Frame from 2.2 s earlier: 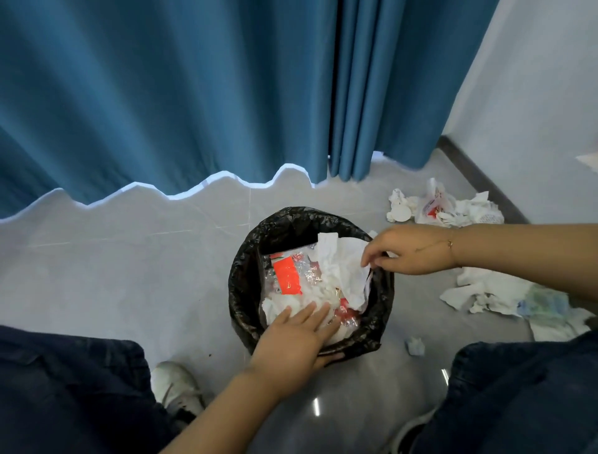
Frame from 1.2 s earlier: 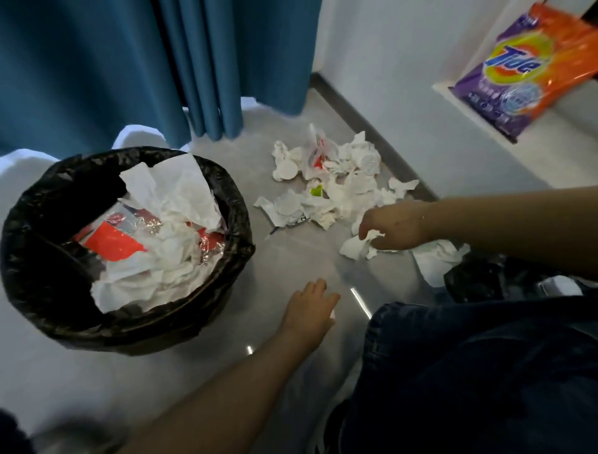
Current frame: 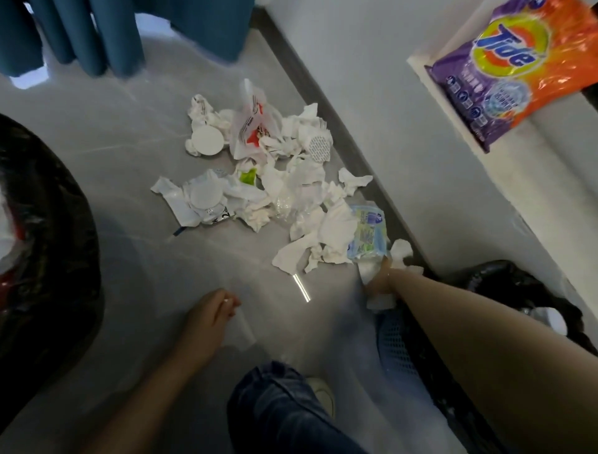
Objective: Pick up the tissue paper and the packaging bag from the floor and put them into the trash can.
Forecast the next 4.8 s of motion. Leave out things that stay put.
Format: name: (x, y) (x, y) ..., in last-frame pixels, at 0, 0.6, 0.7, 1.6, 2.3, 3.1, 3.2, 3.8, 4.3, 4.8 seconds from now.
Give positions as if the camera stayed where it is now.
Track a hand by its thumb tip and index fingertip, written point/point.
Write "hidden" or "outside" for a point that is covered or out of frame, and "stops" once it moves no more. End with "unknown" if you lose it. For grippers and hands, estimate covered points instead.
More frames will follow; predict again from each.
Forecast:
crumpled white tissue: (385, 276) (296, 294) (289, 287) (223, 297) (217, 304) (217, 305) (218, 306) (218, 305) (217, 307) (213, 311)
large crumpled white tissue: (322, 236) (322, 236) (322, 236) (322, 236) (310, 235) (297, 250) (298, 255) (282, 289) (325, 253) (287, 313)
left hand: (227, 297)/(238, 307) (225, 294)/(238, 302) (220, 291)/(233, 294) (219, 282)/(220, 277) (224, 306)/(223, 278) (223, 305)/(219, 297) stops
right hand: (357, 294)/(383, 260) (300, 296)/(295, 288) (285, 300)/(282, 290) (262, 301)/(254, 291) (292, 252)/(301, 253) (312, 261)/(323, 292) (306, 259)/(323, 283) (268, 301)/(284, 266) (321, 254)/(332, 236) (280, 285)/(275, 292)

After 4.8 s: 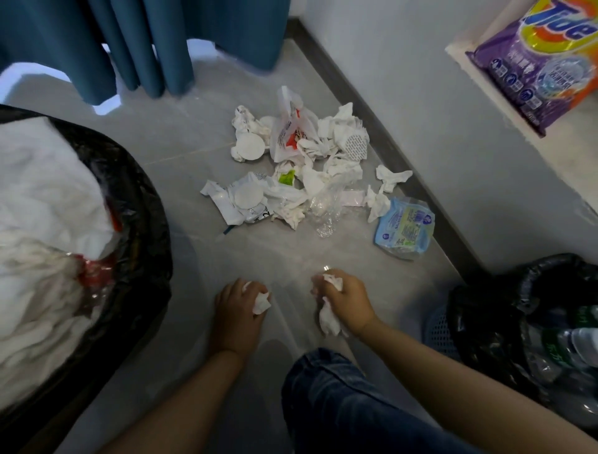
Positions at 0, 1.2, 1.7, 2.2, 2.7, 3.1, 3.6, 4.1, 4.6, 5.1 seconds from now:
crumpled white tissue: (261, 301) outside hidden hidden hidden hidden hidden hidden hidden hidden
large crumpled white tissue: (329, 307) outside hidden hidden hidden hidden hidden hidden hidden hidden
blue tissue packaging bag: (406, 227) (406, 227) (406, 227) (406, 227) (408, 219) (390, 234) (347, 276) (330, 288) (358, 269) (362, 279)
white plastic packaging bag: (238, 200) (238, 200) (238, 200) (238, 200) (238, 192) (239, 194) (247, 220) (270, 243) (316, 283) (327, 285)
round white patterned pad: (248, 194) hidden hidden hidden hidden hidden hidden hidden hidden (290, 290)
left hand: (268, 298)/(265, 291) outside outside (304, 272)/(317, 254) (281, 213)/(271, 181) (279, 210)/(268, 180) (258, 234)/(268, 213) (277, 261)/(277, 238) (310, 302)/(313, 282) (288, 283)/(291, 265)
right hand: (322, 280)/(317, 287) outside/(32, 199) (200, 178)/(217, 196) (411, 206)/(421, 212) (383, 230)/(413, 213) (379, 248)/(392, 238) (351, 284)/(344, 279) (333, 298)/(350, 278) (349, 277)/(336, 269) (346, 288)/(355, 270)

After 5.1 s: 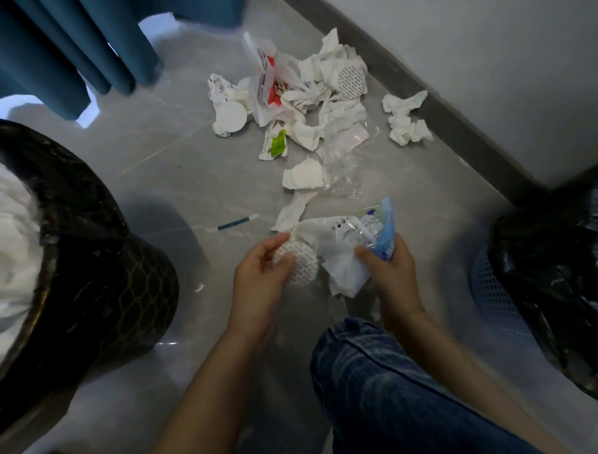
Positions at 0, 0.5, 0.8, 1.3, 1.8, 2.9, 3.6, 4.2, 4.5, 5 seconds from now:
blue tissue packaging bag: (381, 232) (380, 237) (398, 238) (404, 240) (410, 240) (413, 230) (425, 236) (424, 235) (424, 236) (418, 232)
white plastic packaging bag: (340, 248) (339, 243) (354, 241) (360, 243) (366, 241) (370, 235) (380, 236) (379, 235) (379, 235) (374, 234)
round white patterned pad: (296, 262) (337, 258) (351, 251) (359, 252) (365, 251) (369, 247) (377, 248) (377, 246) (377, 246) (372, 245)
thin blue strip: (234, 223) (234, 223) (240, 220) (281, 215) hidden hidden hidden hidden hidden hidden
long twisted white tissue: (299, 192) (299, 192) (299, 192) (299, 192) (317, 203) (309, 170) (347, 156) (326, 201) (299, 212) (270, 227)
clear plastic wrapper: (342, 159) (342, 159) (342, 159) (342, 159) (342, 159) (342, 159) (361, 148) (348, 179) (312, 184) (320, 200)
left hand: (291, 255)/(290, 235) (317, 246)/(309, 243) (244, 229)/(232, 216) (275, 219)/(274, 226) (298, 242)/(298, 245) (321, 187)/(323, 172) (358, 166)/(343, 171) (330, 206)/(322, 203) (300, 219)/(289, 220) (307, 220)/(289, 216)
right hand: (359, 247)/(367, 224) (351, 250)/(361, 230) (367, 246)/(378, 231) (375, 247)/(386, 233) (381, 245)/(392, 233) (383, 242)/(396, 229) (394, 244)/(409, 232) (392, 243)/(408, 231) (393, 241)/(410, 232) (387, 240)/(401, 229)

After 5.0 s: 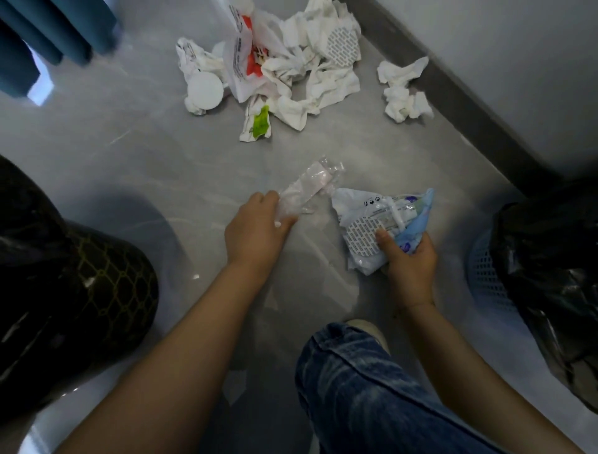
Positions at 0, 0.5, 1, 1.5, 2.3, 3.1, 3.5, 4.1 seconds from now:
blue tissue packaging bag: (415, 222) (418, 122) hidden hidden outside outside outside outside
white plastic packaging bag: (367, 226) (333, 144) hidden outside outside outside (67, 270) outside
round white patterned pad: (365, 236) (333, 168) hidden outside outside outside (68, 289) outside
long twisted white tissue: (255, 227) (222, 245) outside hidden hidden hidden hidden hidden
clear plastic wrapper: (308, 187) (203, 187) hidden outside outside outside outside outside
left hand: (295, 210)/(275, 206) (198, 191)/(217, 214) unknown
right hand: (382, 232)/(397, 218) (358, 157)/(379, 120) unknown

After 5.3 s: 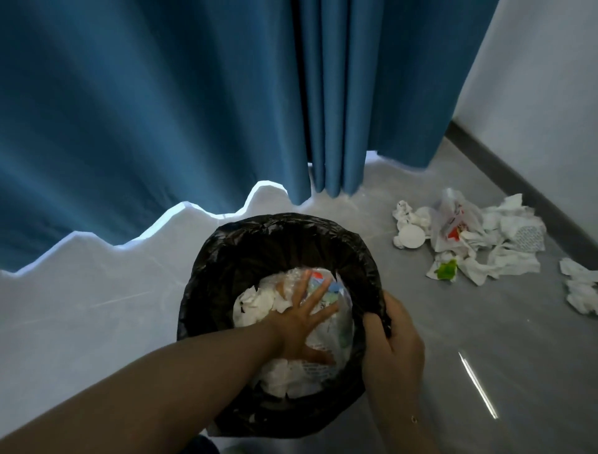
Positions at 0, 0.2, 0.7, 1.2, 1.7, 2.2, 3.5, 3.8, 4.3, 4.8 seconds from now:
white plastic packaging bag: (308, 360) (314, 354) (315, 346) (300, 355) stops
round white patterned pad: hidden hidden (325, 351) (318, 371) stops
white paper with green label: (446, 270) (446, 270) (446, 270) (446, 270) (446, 270) hidden (452, 281) (451, 280) (449, 281) (444, 281)
small twisted white tissue: (580, 286) (580, 286) (580, 286) (580, 286) (580, 286) (580, 286) (544, 290) hidden hidden hidden
wrinkled white tissue wad: (510, 262) (510, 262) (510, 262) (510, 262) (510, 262) (510, 262) (510, 262) (500, 263) (559, 277) (498, 274)
left hand: (326, 356)/(336, 301) (328, 355)/(336, 300) (337, 348)/(328, 291) (341, 357)/(330, 341) (444, 276)/(451, 258) (483, 282)/(489, 255) (459, 286)/(454, 254) (458, 287)/(451, 258) (456, 288)/(449, 257) (449, 291)/(449, 260)
right hand: (369, 308)/(363, 283) (367, 306)/(363, 281) (376, 290)/(369, 294) (475, 261)/(469, 265) (561, 265)/(534, 270) (564, 311)/(577, 288) (545, 279)/(549, 264) (501, 266)/(514, 260) (556, 277)/(561, 274) (488, 269)/(501, 282)

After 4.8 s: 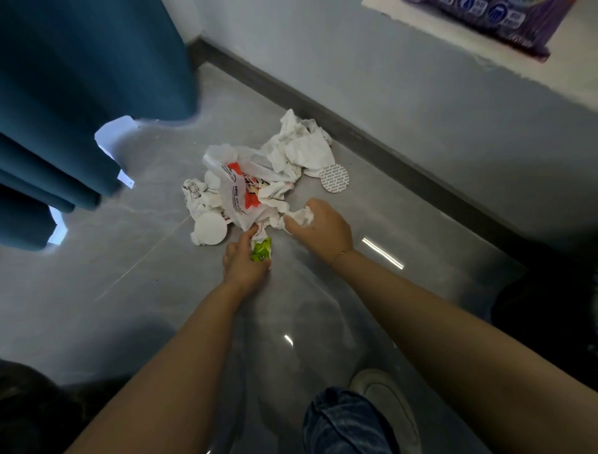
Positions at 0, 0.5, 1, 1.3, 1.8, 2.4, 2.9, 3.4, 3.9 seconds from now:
white paper with green label: (261, 248) (260, 248) (274, 289) (260, 315) (204, 286) (143, 288) hidden hidden hidden
wrinkled white tissue wad: (299, 217) (316, 238) (312, 240) (313, 248) (319, 253) (311, 252) (182, 304) hidden outside
translucent bag with red print: (242, 185) (242, 185) (255, 213) (256, 231) (250, 248) (252, 258) stops
left hand: (267, 259)/(255, 223) (272, 255)/(255, 228) (271, 272)/(263, 264) (250, 303)/(244, 287) (183, 277)/(201, 271) (102, 296)/(128, 258) unknown
right hand: (286, 218)/(306, 223) (311, 248)/(319, 250) (319, 251)/(316, 225) (307, 252)/(311, 250) (314, 246)/(320, 261) (288, 247)/(287, 256) (52, 286)/(59, 299) unknown

